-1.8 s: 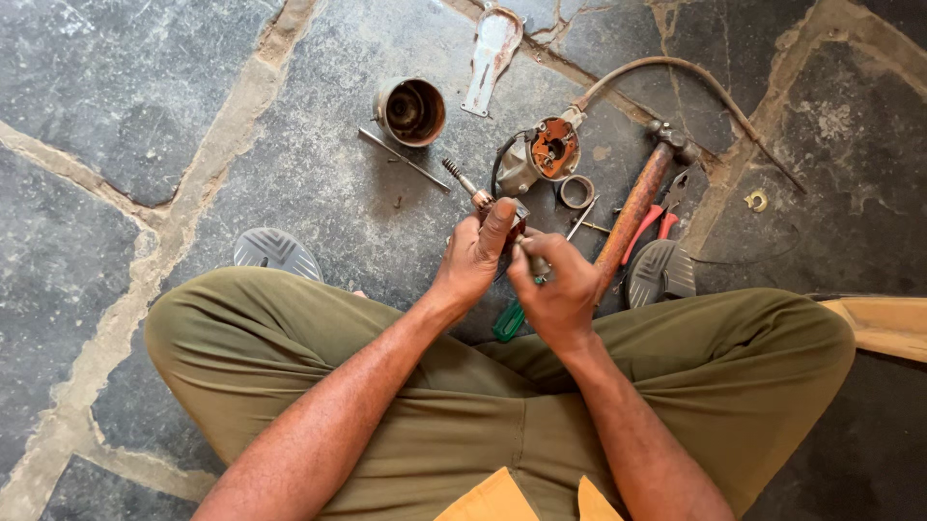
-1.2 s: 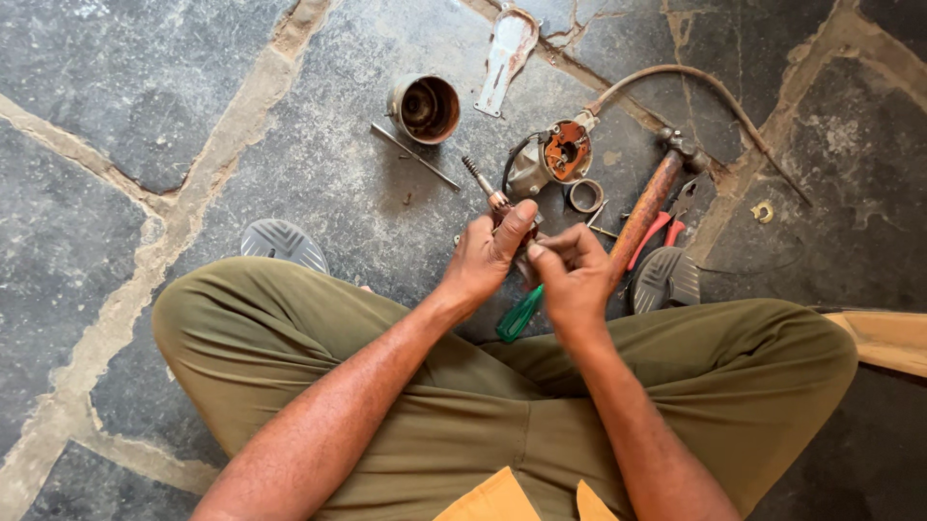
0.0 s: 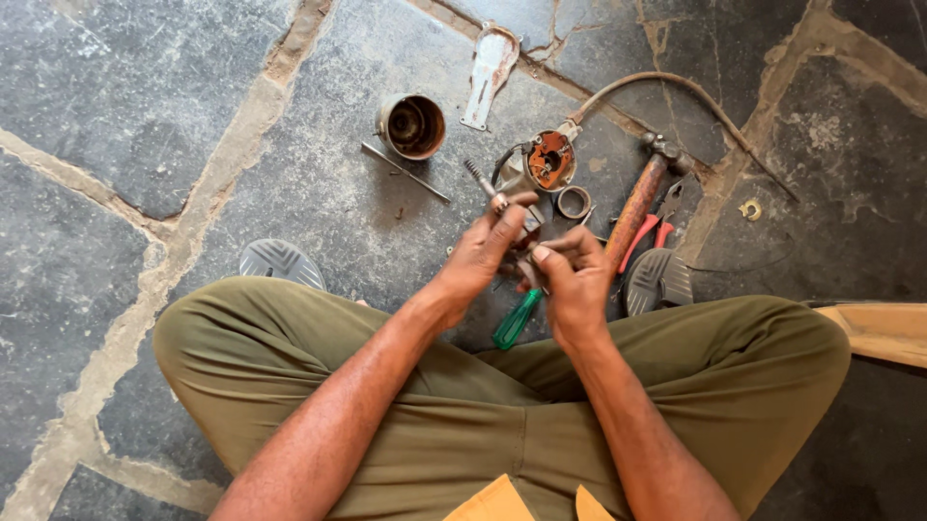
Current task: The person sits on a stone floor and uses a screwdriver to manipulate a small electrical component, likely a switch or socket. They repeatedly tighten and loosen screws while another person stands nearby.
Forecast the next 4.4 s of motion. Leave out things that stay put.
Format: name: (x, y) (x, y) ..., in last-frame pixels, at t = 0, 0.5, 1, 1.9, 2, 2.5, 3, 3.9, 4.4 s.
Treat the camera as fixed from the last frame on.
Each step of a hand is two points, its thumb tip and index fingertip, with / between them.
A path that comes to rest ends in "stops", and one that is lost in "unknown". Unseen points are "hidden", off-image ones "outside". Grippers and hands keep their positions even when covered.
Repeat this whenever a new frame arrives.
left hand: (514, 214)/(532, 206) (525, 235)/(527, 206) (520, 232)/(526, 209) (511, 222)/(519, 213) (508, 221)/(515, 214) (517, 231)/(517, 212) (512, 224)/(522, 202) (510, 235)/(510, 209) (511, 234)/(510, 209)

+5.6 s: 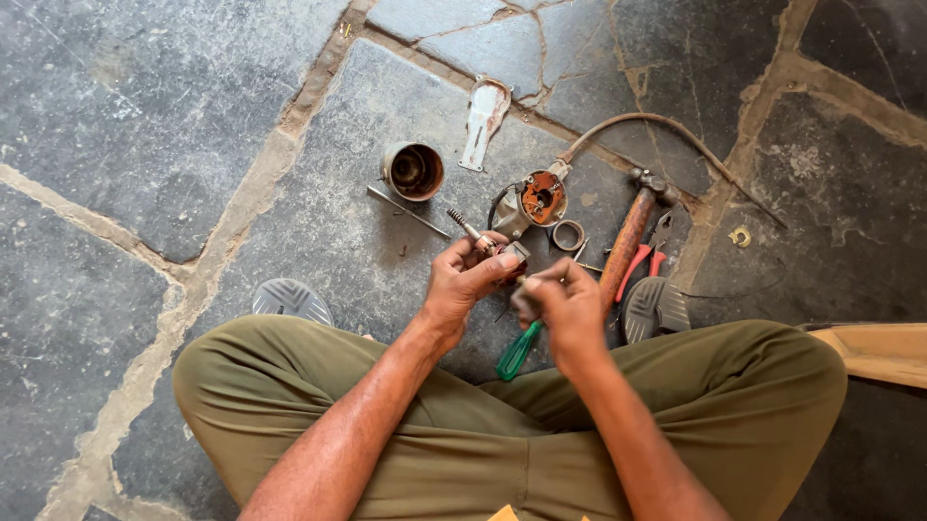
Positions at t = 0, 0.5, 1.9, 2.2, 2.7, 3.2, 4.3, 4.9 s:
motor armature with worm shaft: (504, 258) (505, 260) (494, 260) (491, 260) (494, 261) (492, 262) stops
small piece of sandpaper: (523, 297) (528, 297) (529, 270) (524, 273) (526, 280) (524, 282) (516, 285) (512, 294)
left hand: (507, 260)/(504, 241) (508, 259)/(505, 244) (508, 246)/(491, 255) (504, 245)/(485, 250) (509, 248)/(491, 254) (508, 248)/(487, 256) (507, 249)/(494, 265) (506, 245)/(487, 269)
right hand: (534, 279)/(543, 281) (537, 281)/(534, 287) (534, 273)/(545, 263) (533, 280)/(535, 257) (536, 285)/(540, 267) (531, 285)/(536, 269) (526, 298)/(532, 287) (524, 292)/(527, 282)

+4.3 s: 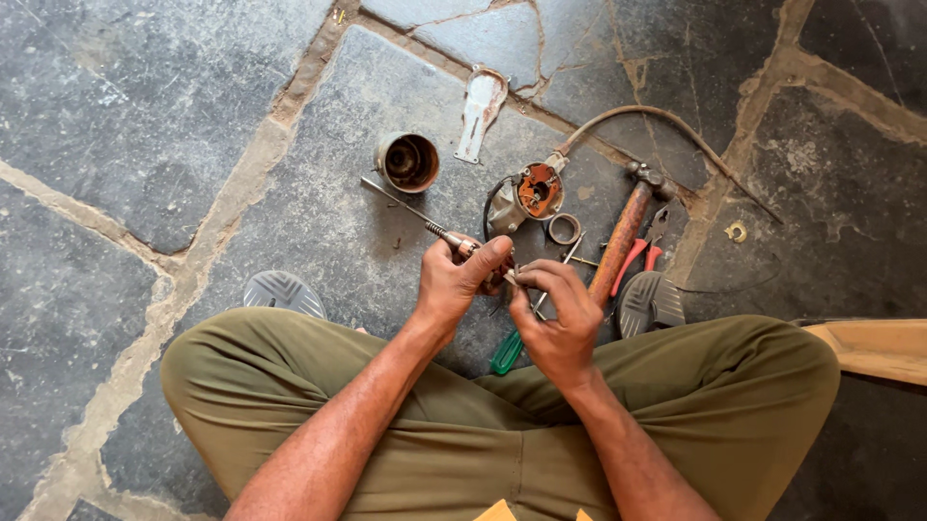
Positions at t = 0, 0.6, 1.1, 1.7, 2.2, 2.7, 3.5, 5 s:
small piece of sandpaper: (511, 279) (507, 288) (508, 286) (507, 283) (512, 275) (513, 281) (516, 285) (508, 300)
right hand: (522, 292)/(528, 281) (519, 286)/(522, 276) (517, 281)/(520, 270) (506, 284)/(516, 265) (509, 282)/(519, 262) (511, 281)/(515, 271) (516, 289)/(522, 281) (516, 281)/(517, 284)

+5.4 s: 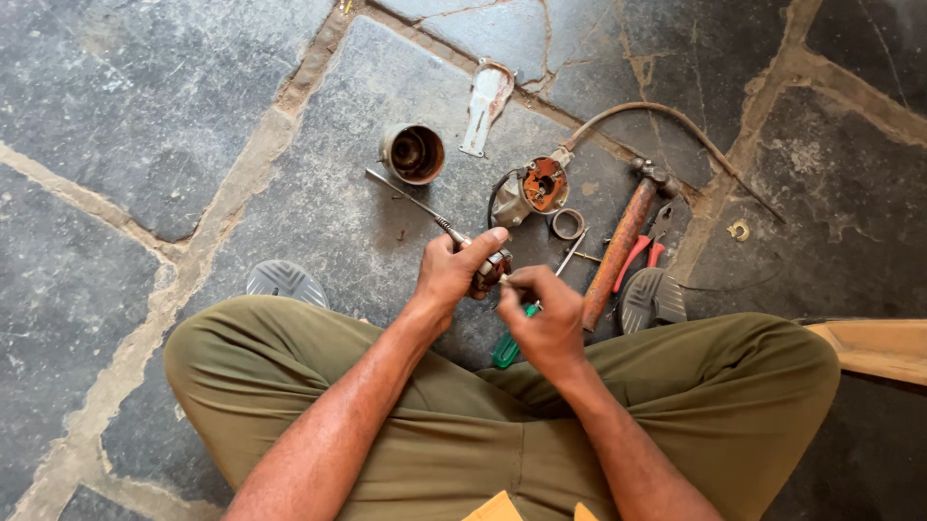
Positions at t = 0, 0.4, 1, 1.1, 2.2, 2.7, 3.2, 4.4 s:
right hand: (509, 291)/(515, 284) (509, 295)/(516, 286) (529, 269)/(529, 267) (515, 280)/(523, 269) (509, 281)/(510, 273) (518, 270)/(513, 278) (514, 280)/(515, 275) (507, 278)/(517, 269)

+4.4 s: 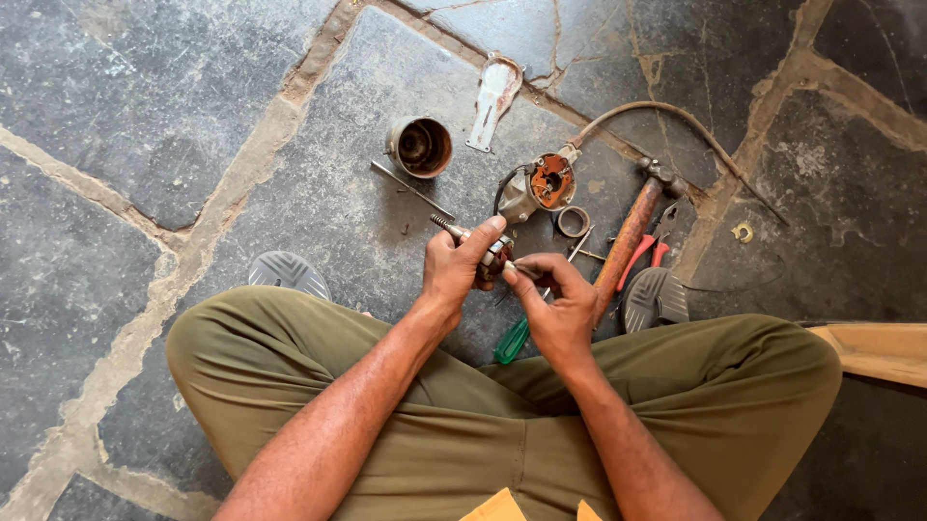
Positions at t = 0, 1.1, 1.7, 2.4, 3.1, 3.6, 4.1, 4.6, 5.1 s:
small piece of sandpaper: (517, 271) (512, 289) (510, 284) (517, 269) (526, 271) (525, 276) (520, 283) stops
left hand: (496, 221)/(489, 249) (488, 219)/(495, 248) (484, 213)/(494, 244) (494, 218)/(476, 239) (506, 226)/(483, 245) (506, 227)/(484, 244) (514, 232)/(488, 248) stops
right hand: (510, 275)/(520, 266) (521, 269)/(509, 288) (514, 273)/(512, 272) (511, 282)/(519, 258) (518, 278)/(526, 266) stops

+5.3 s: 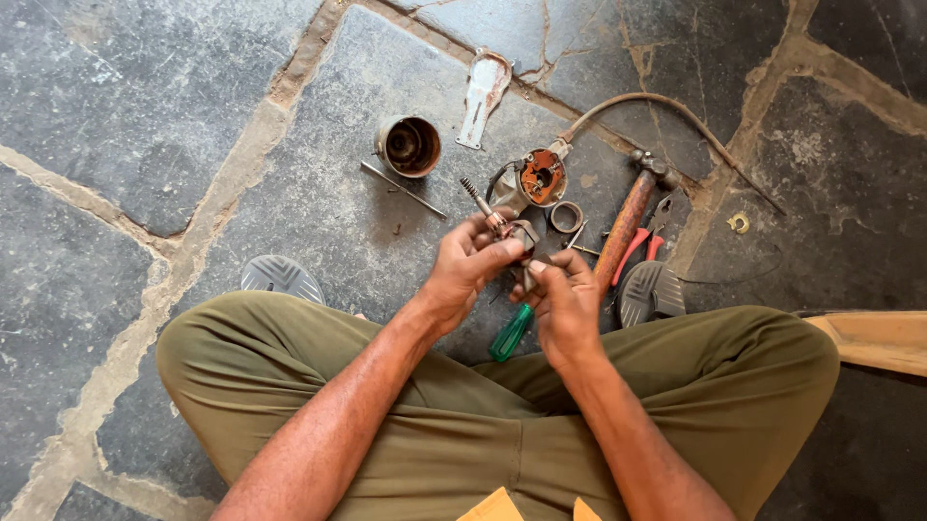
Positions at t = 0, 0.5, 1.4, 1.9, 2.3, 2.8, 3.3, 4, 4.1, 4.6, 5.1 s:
small piece of sandpaper: (529, 278) (535, 276) (541, 274) (541, 272) (549, 265) (546, 259) (534, 271) (522, 266) (523, 271) (527, 280) (523, 280)
left hand: (511, 245)/(510, 213) (515, 255)/(519, 212) (516, 256)/(521, 210) (523, 245)/(527, 211) (530, 261)/(524, 206) (512, 240)/(505, 203) (523, 255)/(517, 216) (505, 240)/(502, 216) (511, 243)/(507, 217) (516, 248)/(513, 219) (516, 249)/(513, 222)
right hand: (539, 265)/(546, 265) (545, 261)/(551, 265) (549, 262)/(554, 265) (549, 264)/(554, 266) (553, 263)/(558, 266) (558, 249)/(558, 248) (543, 252)/(539, 252) (521, 269)/(527, 262) (528, 255)/(528, 255) (529, 261)/(534, 262) (527, 264)/(535, 267)

